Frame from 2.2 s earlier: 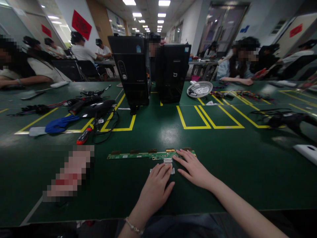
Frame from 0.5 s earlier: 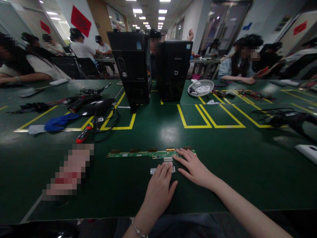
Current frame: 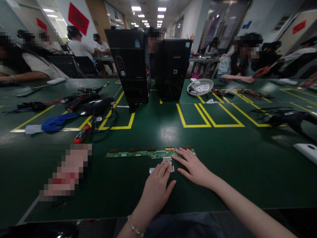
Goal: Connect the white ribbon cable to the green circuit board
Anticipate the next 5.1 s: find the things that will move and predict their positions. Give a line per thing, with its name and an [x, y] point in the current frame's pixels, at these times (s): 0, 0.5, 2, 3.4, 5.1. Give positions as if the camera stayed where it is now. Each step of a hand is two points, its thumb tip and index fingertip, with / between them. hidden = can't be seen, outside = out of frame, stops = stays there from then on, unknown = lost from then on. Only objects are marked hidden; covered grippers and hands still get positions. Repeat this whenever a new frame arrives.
long green circuit board: [150, 154] [150, 154] [150, 154] [157, 152] [263, 144]
white ribbon cable with blue tip: [158, 175] [158, 177] [157, 178] [159, 178] [250, 147]
left hand: [173, 180]/[173, 166] [169, 178]/[173, 166] [155, 170]/[160, 163] [144, 171]/[148, 165] [144, 171]/[148, 164]

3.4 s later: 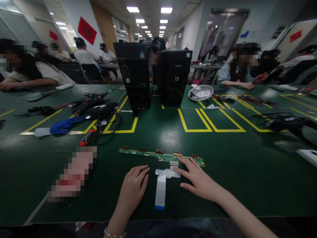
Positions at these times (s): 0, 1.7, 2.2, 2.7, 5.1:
long green circuit board: [159, 156] [265, 150] [272, 151] stops
white ribbon cable with blue tip: [161, 182] [252, 153] [256, 150] stops
right hand: [181, 185]/[173, 168] [268, 167]/[272, 163] [280, 165]/[283, 160] [280, 163]/[292, 163] [264, 161]/[267, 158]

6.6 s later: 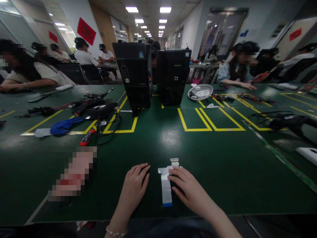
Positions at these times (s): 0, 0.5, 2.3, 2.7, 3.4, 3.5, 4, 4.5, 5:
long green circuit board: [272, 150] [272, 150] [251, 148] [250, 151] [224, 146] [220, 146] [173, 153] [155, 156] [153, 156]
white ribbon cable with blue tip: [165, 179] [158, 184] stops
right hand: [175, 188]/[166, 178] [179, 185]/[171, 173] [266, 161]/[270, 162] [277, 168]/[283, 170] unknown

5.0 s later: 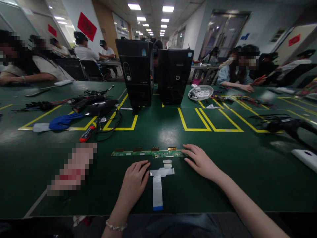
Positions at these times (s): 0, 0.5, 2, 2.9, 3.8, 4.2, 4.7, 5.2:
left hand: [147, 171]/[151, 163] [165, 179]/[169, 169] [175, 180]/[175, 166] [175, 178]/[175, 166] [174, 180]/[174, 165] [174, 178]/[174, 165] [166, 167]/[170, 159] [139, 170]/[142, 164]
right hand: [186, 159]/[181, 152] [180, 165]/[175, 155] [180, 168]/[174, 157] [180, 168]/[174, 156] [180, 170]/[174, 157] [180, 170]/[174, 157] [180, 169]/[174, 157] [180, 167]/[174, 156]

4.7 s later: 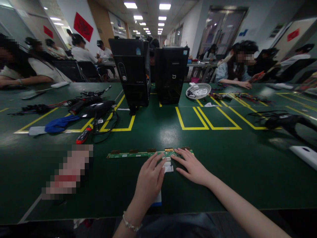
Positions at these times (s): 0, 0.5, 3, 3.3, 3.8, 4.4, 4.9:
long green circuit board: [151, 155] [151, 155] [254, 142] [256, 141] [258, 142] stops
white ribbon cable with blue tip: [158, 178] [158, 178] [240, 144] [242, 143] stops
left hand: [162, 168]/[167, 159] [136, 171]/[139, 165] stops
right hand: [177, 169]/[171, 156] [177, 166]/[172, 156] [249, 156]/[256, 155] [252, 154]/[258, 153] [255, 152]/[259, 152] stops

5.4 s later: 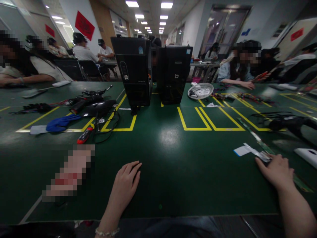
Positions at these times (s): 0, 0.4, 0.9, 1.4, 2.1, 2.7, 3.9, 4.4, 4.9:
long green circuit board: [264, 144] [264, 144] [264, 144] [264, 144] [264, 144] [264, 144] [234, 153] [230, 151] hidden
white ribbon cable with blue tip: [248, 149] [245, 150] [172, 174] [151, 186] [154, 182] stops
right hand: [258, 155]/[270, 154] [252, 157]/[253, 154] [185, 182]/[178, 170] [166, 193]/[157, 180] [168, 188]/[159, 176] [264, 157]/[277, 160] [264, 179]/[268, 170] [263, 169]/[270, 167] unknown

